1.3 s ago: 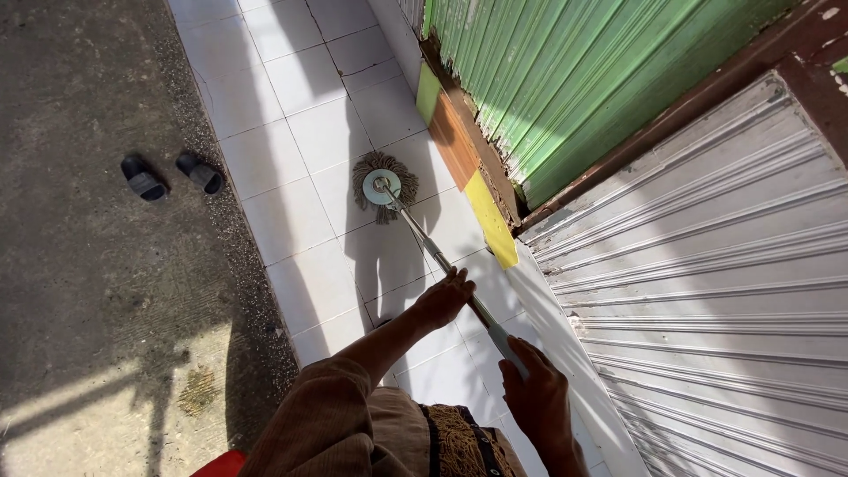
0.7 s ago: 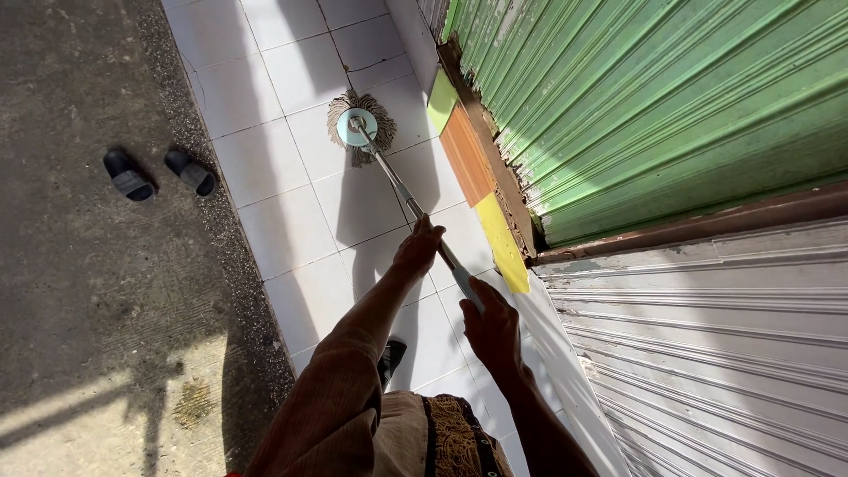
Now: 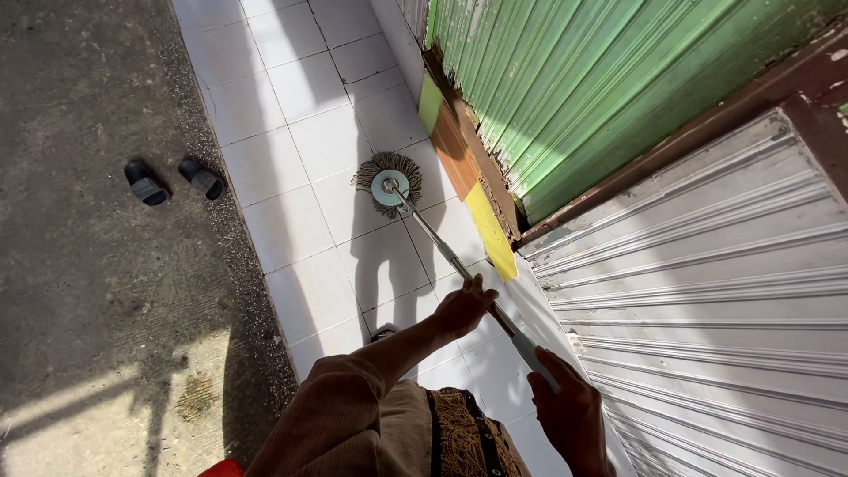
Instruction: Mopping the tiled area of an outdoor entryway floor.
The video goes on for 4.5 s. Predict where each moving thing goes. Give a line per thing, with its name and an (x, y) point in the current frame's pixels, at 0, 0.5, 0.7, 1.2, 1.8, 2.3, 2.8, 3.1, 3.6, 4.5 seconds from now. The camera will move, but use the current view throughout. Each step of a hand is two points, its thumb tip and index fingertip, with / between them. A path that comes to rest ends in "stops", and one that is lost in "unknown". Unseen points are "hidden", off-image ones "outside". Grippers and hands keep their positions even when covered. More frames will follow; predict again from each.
spin mop with metal handle: (447, 252) (468, 295) (456, 254) (429, 138) (459, 176) (498, 269) (470, 229) (439, 135) (425, 80) (506, 287)
left hand: (486, 308)/(495, 295) (497, 343)/(513, 328) (480, 303)/(495, 291) (455, 168)/(434, 158) (484, 208)/(465, 194) (533, 324)/(540, 311) (494, 280)/(507, 270) (461, 186)/(465, 183) (435, 125)/(447, 117) (533, 347)/(540, 319)
right hand: (528, 375)/(539, 351) (555, 435)/(565, 403) (533, 379)/(539, 352) (477, 215)/(483, 192) (517, 258)/(525, 234) (601, 405)/(610, 377) (550, 353)/(557, 322) (483, 219)/(492, 201) (458, 148)/(466, 128) (598, 432)/(603, 398)

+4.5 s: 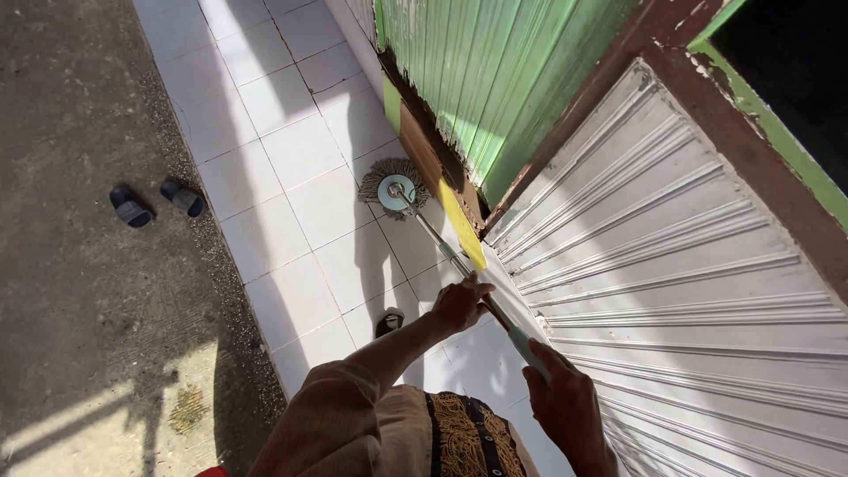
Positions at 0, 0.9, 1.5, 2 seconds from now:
spin mop with metal handle: (450, 254) (408, 209) (380, 160) (431, 260)
left hand: (486, 311)/(492, 286) (427, 248)/(437, 237) (413, 207)/(421, 198) (465, 306)/(477, 292)
right hand: (524, 371)/(532, 342) (443, 303)/(454, 281) (422, 247)/(432, 226) (507, 383)/(517, 354)

